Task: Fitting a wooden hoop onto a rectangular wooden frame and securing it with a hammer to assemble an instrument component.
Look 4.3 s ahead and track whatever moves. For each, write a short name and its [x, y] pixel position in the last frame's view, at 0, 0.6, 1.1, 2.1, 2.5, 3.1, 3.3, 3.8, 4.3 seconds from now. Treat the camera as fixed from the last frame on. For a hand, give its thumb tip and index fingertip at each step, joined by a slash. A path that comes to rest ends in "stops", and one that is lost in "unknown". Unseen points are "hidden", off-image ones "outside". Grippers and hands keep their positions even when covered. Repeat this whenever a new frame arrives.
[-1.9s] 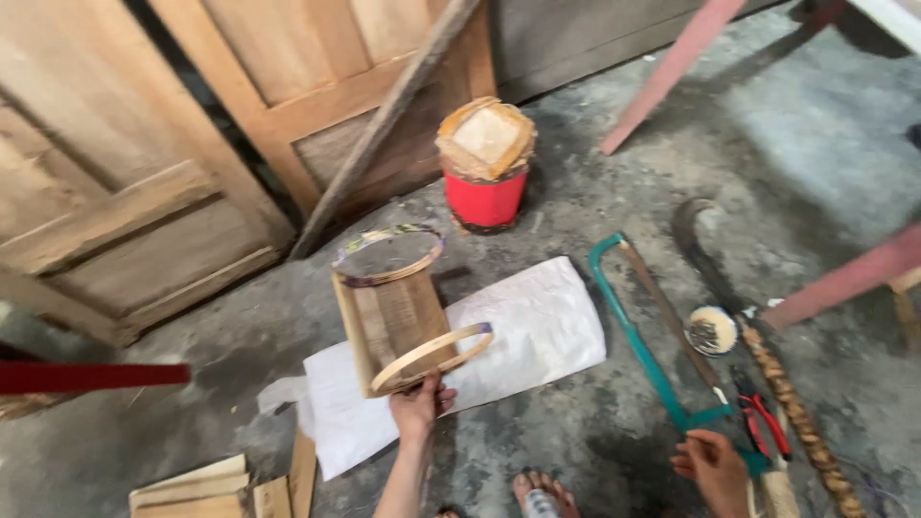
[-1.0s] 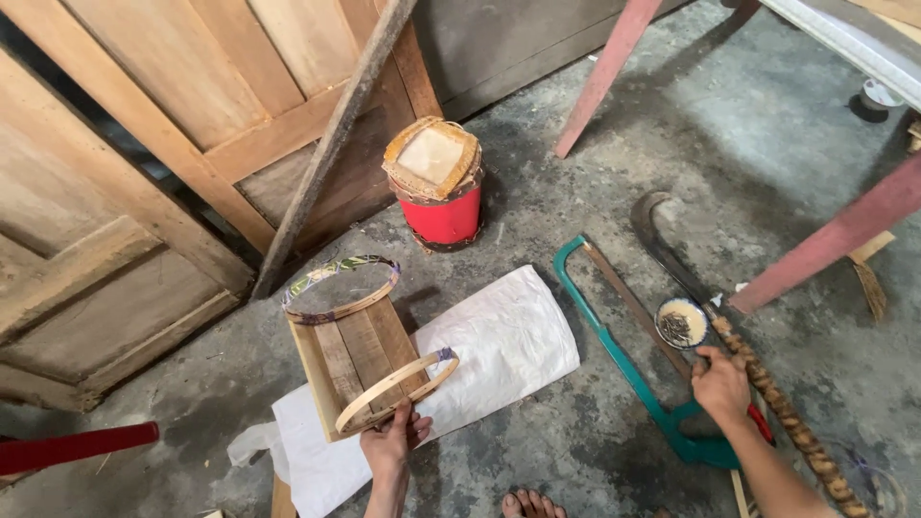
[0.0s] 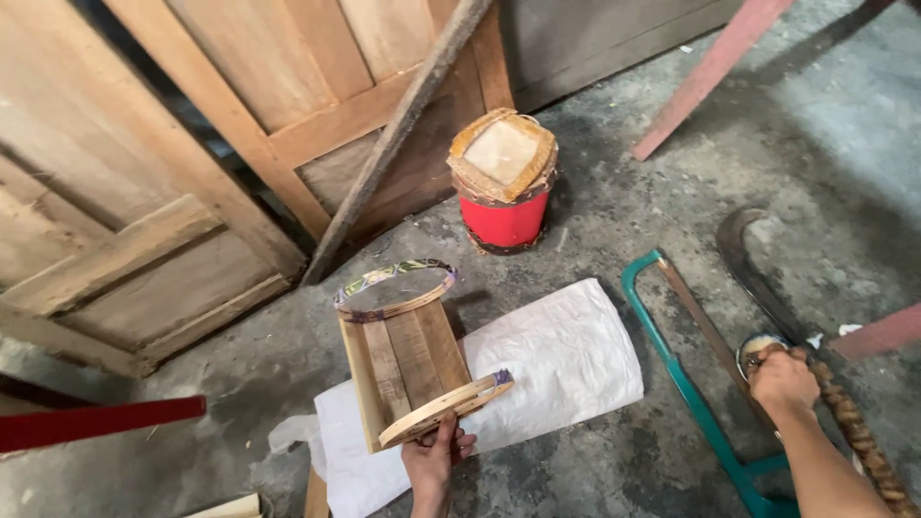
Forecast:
small metal nail: hidden hidden hidden hidden [776, 347] [785, 353] [783, 350] [787, 353] [812, 365]
right hand: [756, 374]/[764, 372] [793, 365]/[786, 349] [774, 371]/[773, 371] [785, 350]/[791, 346] [788, 348]/[789, 336] [797, 355]/[791, 339] [793, 357]/[790, 338] [799, 366]/[791, 346] [814, 360]/[816, 360]

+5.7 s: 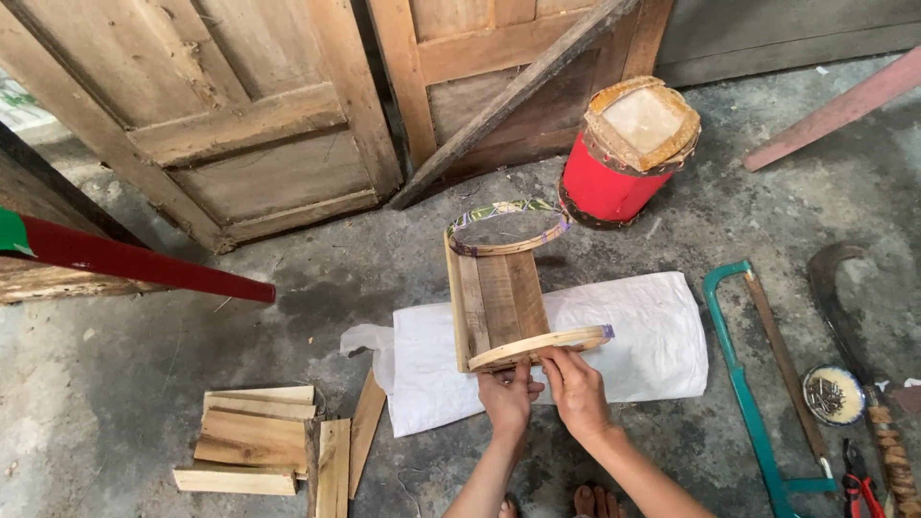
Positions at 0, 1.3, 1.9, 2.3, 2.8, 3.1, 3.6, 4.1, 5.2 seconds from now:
left hand: [522, 361]/[507, 362] [531, 390]/[528, 374] [527, 377]/[532, 368] [528, 379]/[532, 367] [529, 376]/[530, 363] [526, 380]/[526, 364] [525, 382]/[513, 363] [530, 375]/[527, 361] [529, 375]/[528, 366]
right hand: [548, 366]/[543, 349] [554, 378]/[549, 364] [552, 380]/[551, 368] [547, 364]/[544, 359] stops

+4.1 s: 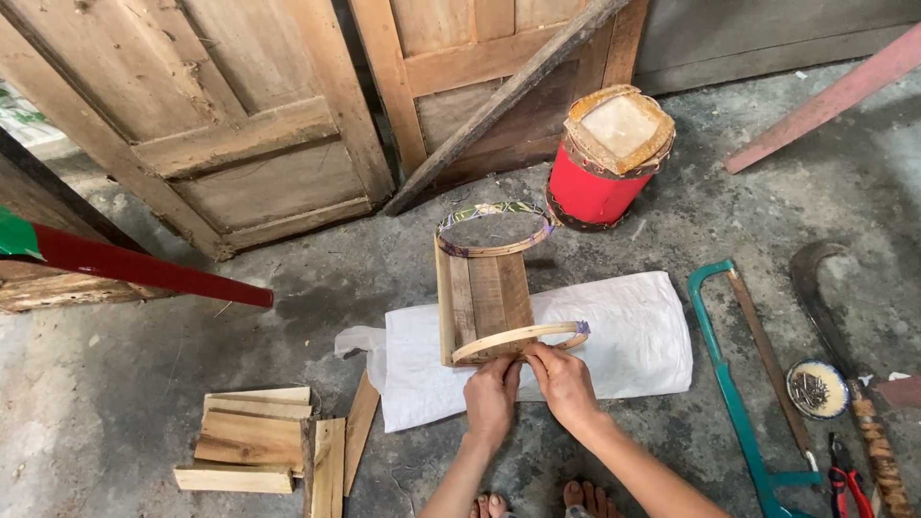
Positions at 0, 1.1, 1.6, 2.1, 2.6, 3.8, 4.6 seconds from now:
right hand: [531, 360]/[528, 349] [531, 358]/[526, 348] [528, 360]/[522, 350] [528, 363]/[520, 349] [531, 367]/[525, 344] [538, 375]/[531, 347] [569, 493]/[576, 495]

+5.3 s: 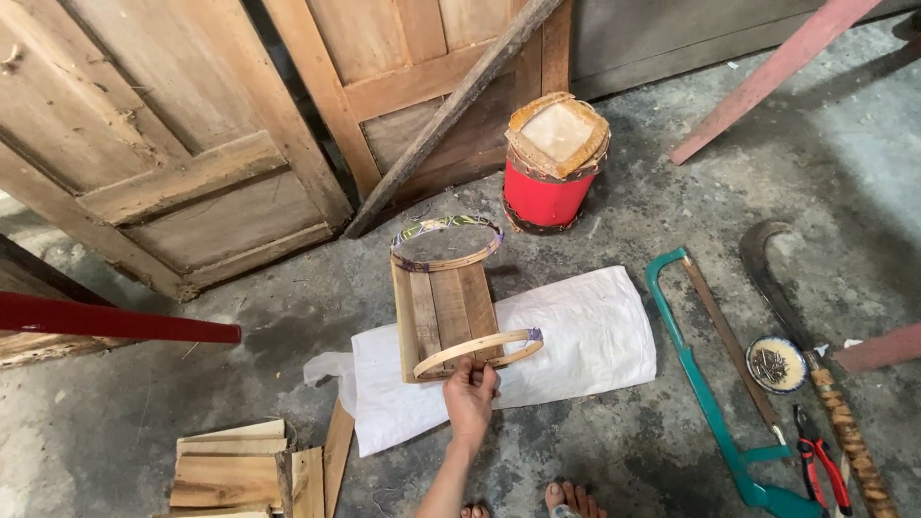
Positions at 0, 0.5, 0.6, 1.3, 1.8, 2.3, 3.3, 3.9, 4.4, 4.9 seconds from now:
short wooden hammering stick: hidden hidden hidden [548, 402] [511, 370] stops

